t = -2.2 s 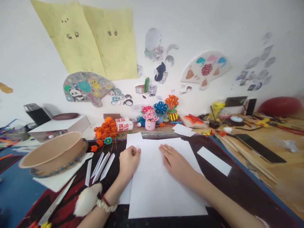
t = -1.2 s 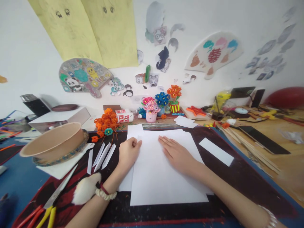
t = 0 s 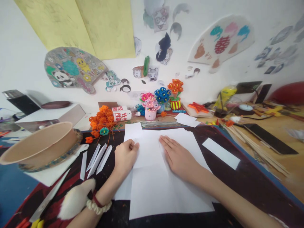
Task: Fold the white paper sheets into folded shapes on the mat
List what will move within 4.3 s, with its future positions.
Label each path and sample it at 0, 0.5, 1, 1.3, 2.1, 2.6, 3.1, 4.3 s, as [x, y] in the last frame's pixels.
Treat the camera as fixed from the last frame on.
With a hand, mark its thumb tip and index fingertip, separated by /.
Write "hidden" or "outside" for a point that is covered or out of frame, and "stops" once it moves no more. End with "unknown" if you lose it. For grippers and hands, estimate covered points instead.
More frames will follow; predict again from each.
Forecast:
white paper sheet: [165, 174] [163, 171] [163, 171] [163, 171] [159, 167] [156, 167] [144, 160] [145, 163]
white paper half sheet: hidden hidden hidden hidden hidden hidden [175, 160] [173, 142]
left hand: [137, 144]/[133, 152] [137, 145]/[132, 154] [137, 149]/[129, 158] [136, 150]/[128, 159] [138, 152]/[128, 162] [139, 152]/[128, 163] [139, 153]/[128, 164] [140, 166]/[126, 175]

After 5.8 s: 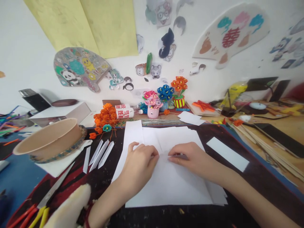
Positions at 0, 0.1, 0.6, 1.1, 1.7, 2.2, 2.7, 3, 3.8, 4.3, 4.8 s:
white paper sheet: [164, 181] [163, 184] [164, 187] [169, 191] [162, 173] [162, 169] [163, 168] [162, 168] [161, 169] stops
left hand: [156, 157]/[158, 161] [156, 157]/[159, 162] [161, 158]/[163, 164] [162, 156]/[164, 163] [152, 149]/[150, 156] [147, 151]/[143, 160] [147, 151]/[141, 160] [147, 151]/[144, 157] [146, 152]/[142, 159] stops
right hand: [169, 158]/[169, 163] [169, 158]/[168, 161] [167, 161]/[165, 166] [166, 158]/[166, 164] [170, 149]/[170, 155] [173, 149]/[167, 133] [172, 149]/[167, 134] [170, 148]/[167, 135] stops

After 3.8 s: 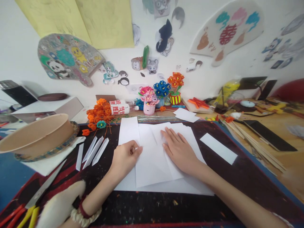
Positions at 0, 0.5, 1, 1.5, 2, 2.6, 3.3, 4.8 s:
white paper sheet: [156, 165] [156, 166] [155, 165] [153, 166] [152, 164] [152, 163] [150, 160] [150, 157]
left hand: [141, 148]/[137, 156] [141, 148]/[137, 155] [141, 148]/[137, 156] [143, 148]/[135, 156] [140, 150]/[133, 161] [140, 151]/[131, 163] [141, 152]/[129, 163] [141, 158]/[130, 172]

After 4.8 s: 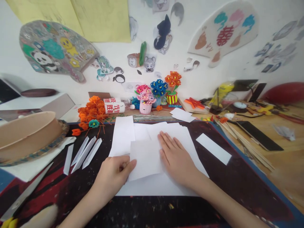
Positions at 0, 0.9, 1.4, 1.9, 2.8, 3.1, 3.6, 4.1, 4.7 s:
white paper sheet: [145, 160] [145, 160] [144, 162] [140, 163] [152, 167] [164, 178] [126, 147] [121, 150] [121, 150]
white paper half sheet: [165, 132] [165, 132] [165, 132] [165, 132] [165, 132] [165, 132] [169, 142] [160, 145] [158, 169]
left hand: [137, 160]/[124, 176] [137, 166]/[123, 181] [137, 168]/[124, 186] [135, 174]/[125, 193] [139, 167]/[127, 182] [149, 177]/[146, 185] [118, 152]/[111, 141] [127, 161]/[127, 148] [140, 166]/[141, 156]
right hand: [161, 151]/[158, 136] [162, 156]/[160, 139] [162, 156]/[159, 139] [161, 156]/[159, 139] [170, 156]/[173, 153] [159, 157]/[160, 154] [163, 131]/[161, 119] [167, 116]/[168, 119] [179, 144]/[176, 137]

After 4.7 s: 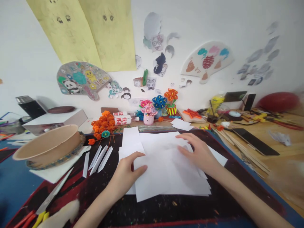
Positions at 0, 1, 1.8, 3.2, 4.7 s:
white paper half sheet: [161, 170] [167, 186] [170, 188] [169, 187] [164, 166]
left hand: [147, 166]/[147, 159] [161, 158]/[164, 163] [162, 157]/[166, 162] [160, 158]/[163, 163] [146, 164]/[144, 172]
right hand: [177, 147]/[175, 142] [164, 159]/[165, 162] [164, 158]/[166, 163] [165, 157]/[165, 162] [169, 150]/[163, 142]

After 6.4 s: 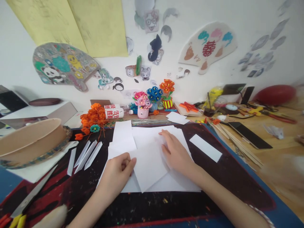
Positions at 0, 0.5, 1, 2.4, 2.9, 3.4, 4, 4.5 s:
white paper half sheet: [151, 165] [147, 161] [147, 163] [146, 166] [146, 164] [146, 142] [159, 189] [155, 182]
left hand: [138, 159]/[130, 173] [131, 153]/[125, 162] [133, 155]/[127, 164] [133, 161]/[129, 173] [134, 161]/[129, 167] [143, 159]/[142, 165] [158, 157]/[161, 151] [154, 161]/[154, 164]
right hand: [165, 145]/[159, 134] [163, 146]/[160, 134] [163, 144]/[157, 134] [160, 150]/[157, 140] [162, 146]/[158, 137] [162, 138]/[160, 147] [161, 162]/[170, 169] [160, 158]/[158, 163]

